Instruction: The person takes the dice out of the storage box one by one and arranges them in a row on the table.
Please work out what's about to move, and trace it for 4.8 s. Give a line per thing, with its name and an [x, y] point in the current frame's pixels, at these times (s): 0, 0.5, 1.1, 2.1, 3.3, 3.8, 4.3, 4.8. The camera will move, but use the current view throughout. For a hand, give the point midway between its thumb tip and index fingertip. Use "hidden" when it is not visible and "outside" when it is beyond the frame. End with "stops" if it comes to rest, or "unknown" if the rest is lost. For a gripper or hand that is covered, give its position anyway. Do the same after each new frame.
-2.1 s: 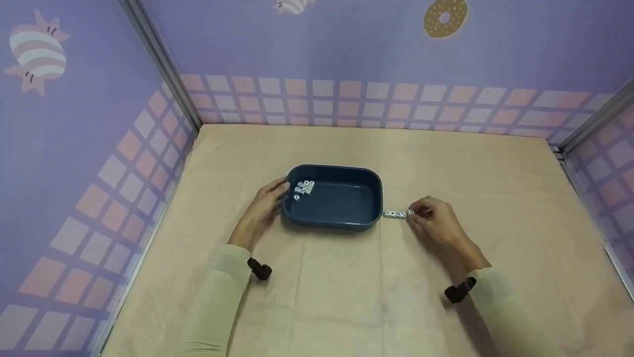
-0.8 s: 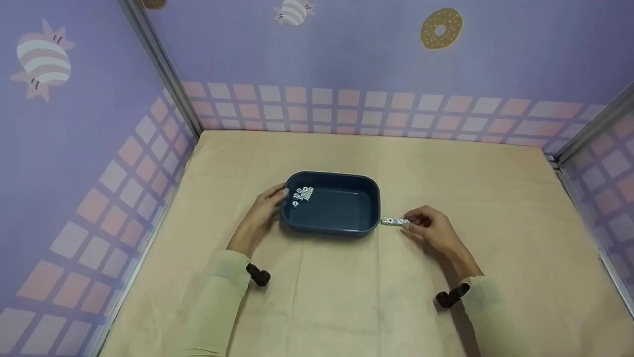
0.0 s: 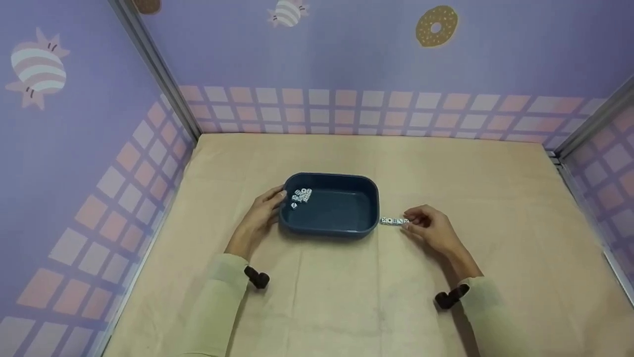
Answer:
small white die: [293, 205] [293, 205] [293, 205] [293, 205] [294, 207] [292, 211] [292, 207] [313, 197]
right hand: [402, 216] [402, 216] [400, 209] [298, 187] [289, 204] [289, 208] [289, 204] [310, 195]

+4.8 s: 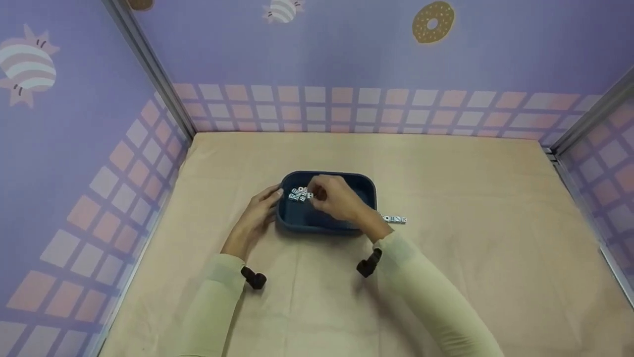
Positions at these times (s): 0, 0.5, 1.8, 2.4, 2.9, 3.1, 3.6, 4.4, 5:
small white die: [310, 195] [383, 193] [409, 220] stops
right hand: [307, 193] [377, 191] [404, 218] [403, 217] [406, 213] [405, 212] [377, 187] [300, 180] [297, 195]

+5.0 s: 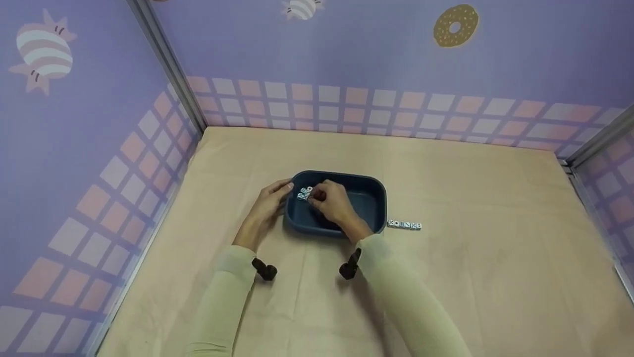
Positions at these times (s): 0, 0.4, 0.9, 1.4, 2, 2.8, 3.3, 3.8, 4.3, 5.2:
small white die: [311, 199] [310, 199] [310, 202] [311, 204] [326, 195] [421, 209] [426, 225] stops
right hand: [307, 195] [306, 196] [308, 199] [308, 200] [322, 192] [416, 207] [423, 223] [420, 224] [416, 224] [337, 181]

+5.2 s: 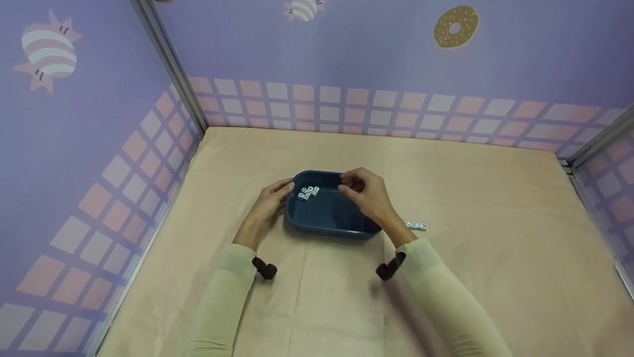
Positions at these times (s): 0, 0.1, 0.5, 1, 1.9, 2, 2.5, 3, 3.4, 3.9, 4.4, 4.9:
small white die: [316, 188] [316, 188] [316, 188] [316, 191] [318, 201] [318, 201] [326, 196] [396, 191] [431, 212] [431, 226] stops
right hand: [338, 180] [329, 180] [312, 183] [311, 188] [314, 198] [314, 198] [324, 193] [389, 189] [425, 209] [427, 224] [423, 225] [421, 222]

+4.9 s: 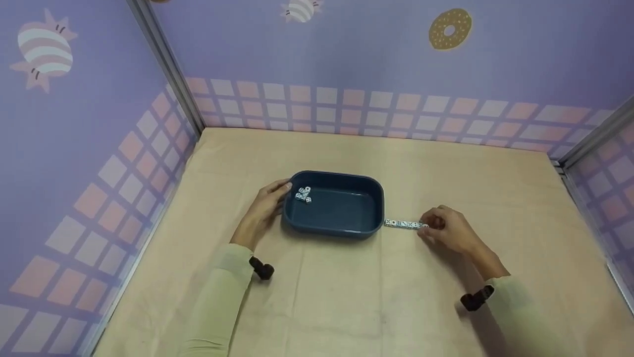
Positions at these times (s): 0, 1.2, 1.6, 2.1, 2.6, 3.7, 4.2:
small white die: [308, 199] [308, 199] [309, 200] [312, 207] [350, 189] [434, 225] [431, 227]
right hand: [417, 221] [308, 191] [304, 200] [307, 204] [345, 187] [428, 224] [424, 225]

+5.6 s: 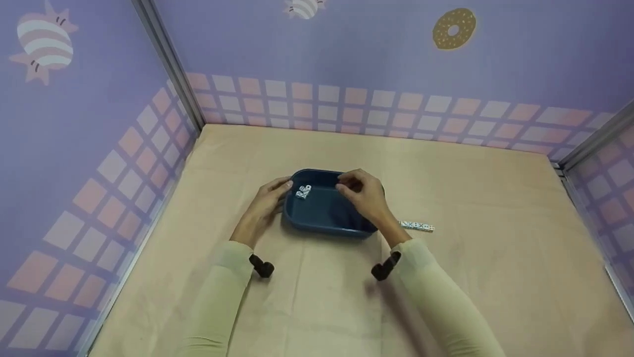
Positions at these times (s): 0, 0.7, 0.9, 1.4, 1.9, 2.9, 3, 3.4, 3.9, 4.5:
small white die: [303, 195] [303, 195] [303, 196] [303, 196] [303, 199] [304, 201] [306, 201] [334, 195] [409, 200] [438, 226]
right hand: [336, 179] [301, 182] [300, 189] [300, 193] [299, 195] [302, 198] [303, 198] [331, 192] [403, 198] [434, 224]

